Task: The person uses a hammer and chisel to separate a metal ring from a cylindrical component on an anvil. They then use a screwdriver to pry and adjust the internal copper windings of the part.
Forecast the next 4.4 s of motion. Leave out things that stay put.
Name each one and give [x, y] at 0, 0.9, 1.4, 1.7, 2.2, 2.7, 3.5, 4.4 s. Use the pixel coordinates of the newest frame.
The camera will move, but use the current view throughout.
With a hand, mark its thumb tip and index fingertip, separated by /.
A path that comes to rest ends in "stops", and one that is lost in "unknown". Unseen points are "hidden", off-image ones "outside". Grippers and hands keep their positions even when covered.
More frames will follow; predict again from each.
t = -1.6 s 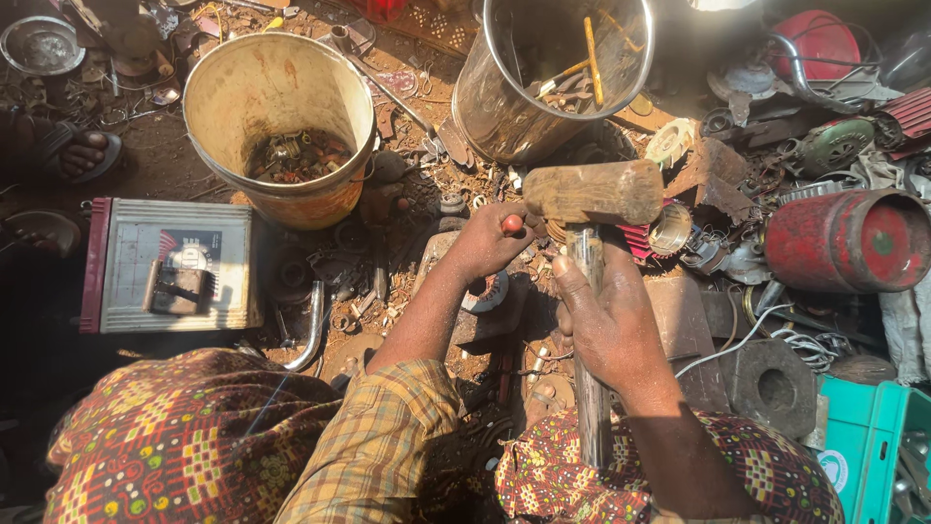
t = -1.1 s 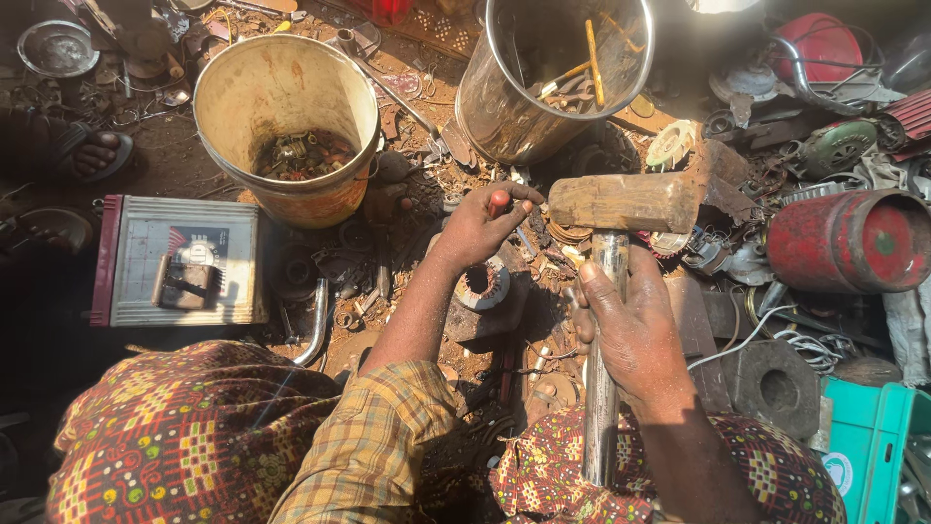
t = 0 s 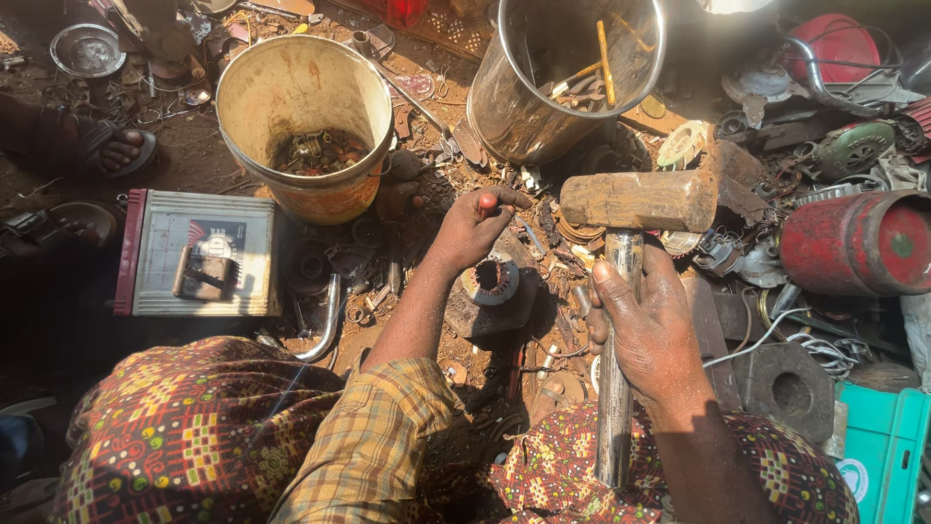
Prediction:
sledge hammer with steel handle: [624, 259] [571, 233] [598, 243] [614, 243] [611, 239] [563, 252] [605, 246] [553, 276]
red-handled screwdriver: [487, 205] [502, 223] [497, 211] [490, 213] [490, 212] [492, 214] [496, 216] hidden
left hand: [511, 212]/[523, 204] [519, 238]/[523, 228] [520, 218]/[527, 205] [513, 220]/[526, 210] [512, 221]/[528, 208] [520, 240]/[523, 226] [525, 222]/[531, 205] [514, 251]/[529, 226]
right hand: [599, 266]/[603, 259] [541, 249]/[551, 239] [574, 253]/[576, 242] [589, 251]/[593, 246] [586, 250]/[589, 240] [540, 265]/[547, 258] [581, 259]/[584, 245] [536, 288]/[550, 290]

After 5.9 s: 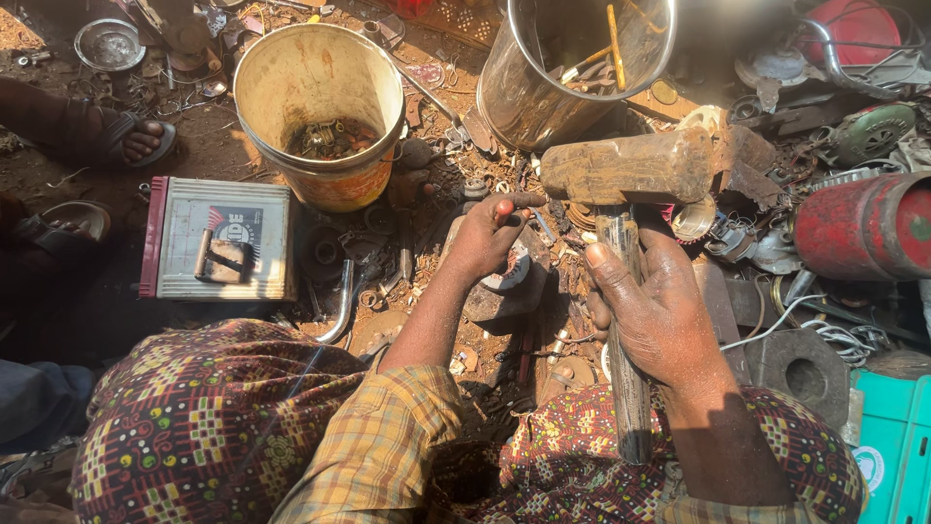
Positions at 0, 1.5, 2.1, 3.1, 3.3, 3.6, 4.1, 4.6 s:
sledge hammer with steel handle: [617, 236] [639, 245] [611, 252] [636, 252] [650, 253] [666, 250] [675, 267] [700, 275]
red-handled screwdriver: [503, 211] [511, 209] [538, 232] [537, 246] [525, 236] [525, 228] [498, 182] [510, 190]
left hand: [529, 216]/[540, 202] [542, 215]/[546, 201] [556, 242]/[565, 226] [552, 237]/[557, 228] [544, 222]/[547, 218] [544, 214]/[538, 213] [521, 159]/[519, 177] [546, 180]/[543, 179]
right hand: [592, 253]/[590, 247] [617, 255]/[617, 248] [578, 265]/[582, 271] [616, 265]/[616, 250] [629, 263]/[626, 252] [645, 264]/[643, 252] [656, 274]/[653, 262] [679, 281]/[680, 252]

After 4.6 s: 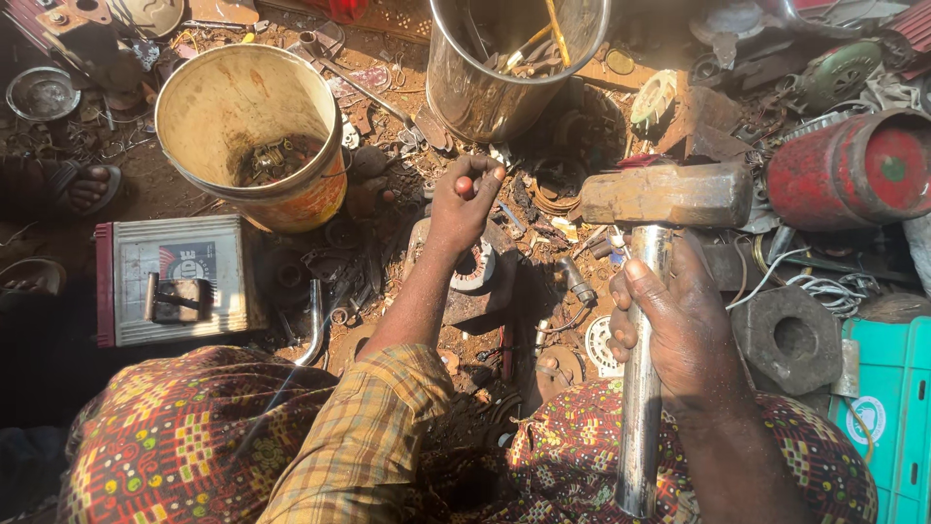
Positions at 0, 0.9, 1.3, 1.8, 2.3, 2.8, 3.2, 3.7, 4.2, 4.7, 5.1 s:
sledge hammer with steel handle: [652, 256] [612, 236] [566, 238] [595, 234] [602, 230] [563, 254] [558, 247] [559, 235] [587, 244] [587, 250] [591, 251]
red-handled screwdriver: [464, 188] [517, 206] [510, 214] [485, 191] [489, 189] [497, 199] [502, 207] [509, 215] [457, 166] [439, 196] [454, 199]
left hand: [499, 173]/[496, 172] [539, 209]/[546, 200] [526, 224]/[533, 213] [510, 188]/[524, 180] [513, 194]/[525, 191] [535, 221]/[536, 211] [526, 225]/[531, 211] [520, 226]/[522, 216] [488, 171]/[499, 157] [465, 194]/[477, 183] [482, 203]/[492, 190]
right hand: [630, 265]/[630, 234] [582, 251]/[590, 239] [537, 254]/[550, 239] [572, 246]/[576, 233] [579, 244]/[584, 235] [540, 266]/[548, 255] [533, 258]/[542, 246] [530, 248]/[542, 235] [563, 255]/[567, 236] [566, 259]/[567, 249] [570, 259]/[571, 246]

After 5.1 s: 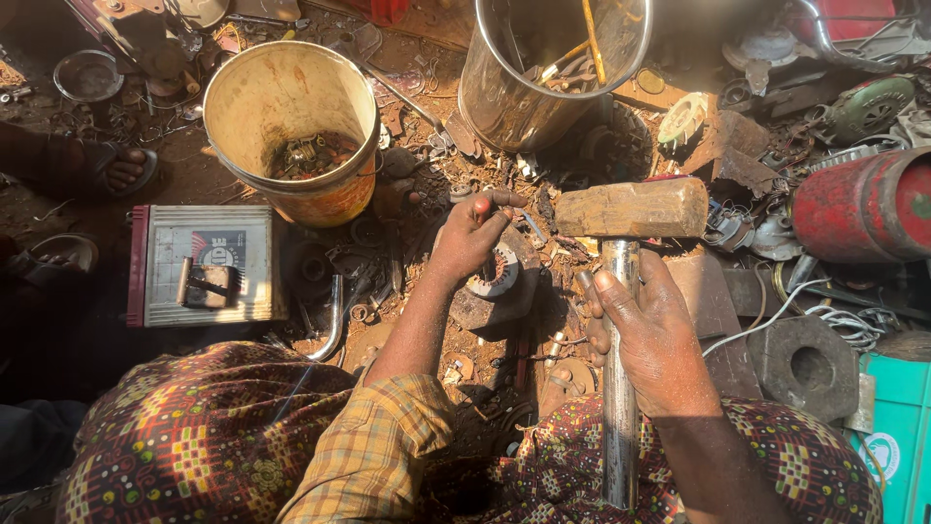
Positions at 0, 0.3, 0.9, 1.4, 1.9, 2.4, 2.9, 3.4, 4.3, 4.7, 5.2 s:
sledge hammer with steel handle: [620, 269] [621, 271] [620, 271] [623, 267] [575, 277] [564, 291] [586, 289] [683, 306] [633, 304] [630, 307] [624, 302]
red-handled screwdriver: [480, 208] [486, 210] [492, 212] [522, 225] [518, 245] [520, 254] [522, 262] [442, 189] [458, 177] [456, 189] [483, 213]
left hand: [508, 214]/[518, 202] [512, 216]/[520, 202] [519, 219]/[528, 208] [537, 239]/[549, 224] [538, 254]/[546, 241] [539, 265]/[541, 248] [534, 274]/[545, 252] [463, 177]/[459, 159] [481, 184]/[486, 170] [481, 193]/[487, 180] [507, 220]/[520, 212]
right hand: [599, 276]/[599, 263] [598, 276]/[600, 267] [597, 279]/[597, 265] [600, 281]/[599, 265] [554, 292]/[558, 277] [545, 300]/[552, 284] [563, 299]/[565, 289] [685, 300]/[655, 285] [638, 292]/[609, 290] [633, 297]/[607, 292] [621, 298]/[601, 290]

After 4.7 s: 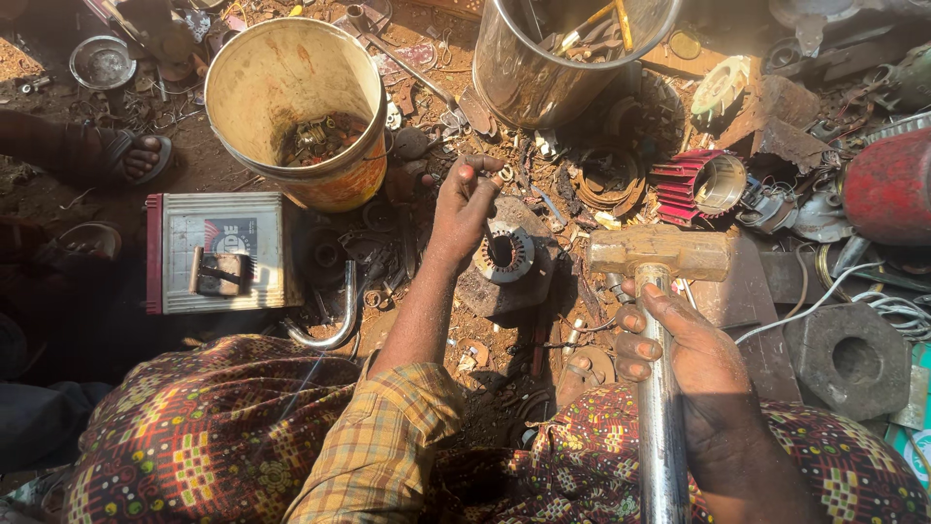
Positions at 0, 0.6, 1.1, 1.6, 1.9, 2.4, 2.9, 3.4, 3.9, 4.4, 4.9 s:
sledge hammer with steel handle: [653, 306] [647, 301] [569, 270] [596, 267] [651, 266] [675, 270] [665, 268] [656, 263] [588, 252] [584, 248] [570, 244]
red-handled screwdriver: [467, 176] [496, 202] [512, 218] [526, 234] [547, 232] [485, 173] [497, 175] [513, 185] [517, 192] [515, 178] [513, 163]
left hand: [494, 181]/[500, 167] [522, 209]/[535, 200] [537, 237]/[542, 229] [542, 240]/[545, 232] [556, 218]/[570, 218] [511, 176]/[524, 163] [522, 176]/[533, 168] [540, 188]/[553, 175] [549, 204]/[555, 185] [543, 213]/[554, 193] [552, 213]/[553, 193]
right hand: [658, 295]/[628, 289] [644, 296]/[622, 286] [545, 288]/[556, 264] [574, 286]/[579, 268] [627, 276]/[628, 255] [654, 284]/[650, 250] [647, 285]/[640, 253] [637, 279]/[633, 251] [561, 269]/[578, 242] [548, 260]/[564, 248] [543, 262]/[555, 242]

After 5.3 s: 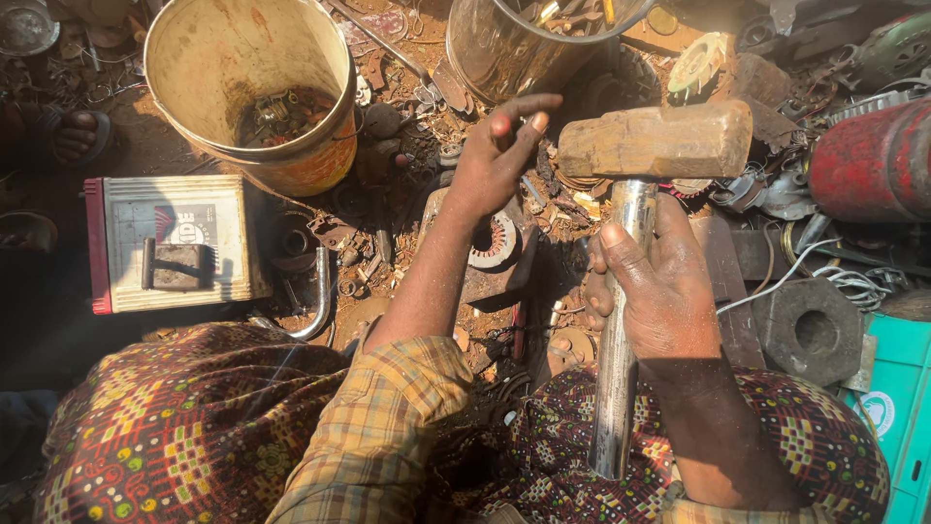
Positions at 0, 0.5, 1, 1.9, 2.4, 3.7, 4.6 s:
sledge hammer with steel handle: [634, 213] [639, 227] [613, 220] [629, 220] [559, 223] [628, 215] [684, 228]
red-handled screwdriver: [500, 130] [493, 150] [524, 172] [500, 159] hidden [488, 167] [515, 173]
left hand: [543, 131]/[551, 114] [523, 151]/[536, 136] [544, 181]/[551, 164] [531, 160]/[541, 144] [529, 189]/[536, 164] [523, 169]/[518, 168] [552, 177]/[556, 166]
right hand: [607, 230]/[614, 215] [610, 239]/[619, 219] [577, 236]/[590, 221] [599, 239]/[611, 216] [538, 246]/[551, 225] [599, 234]/[610, 203] [657, 244]/[666, 219]

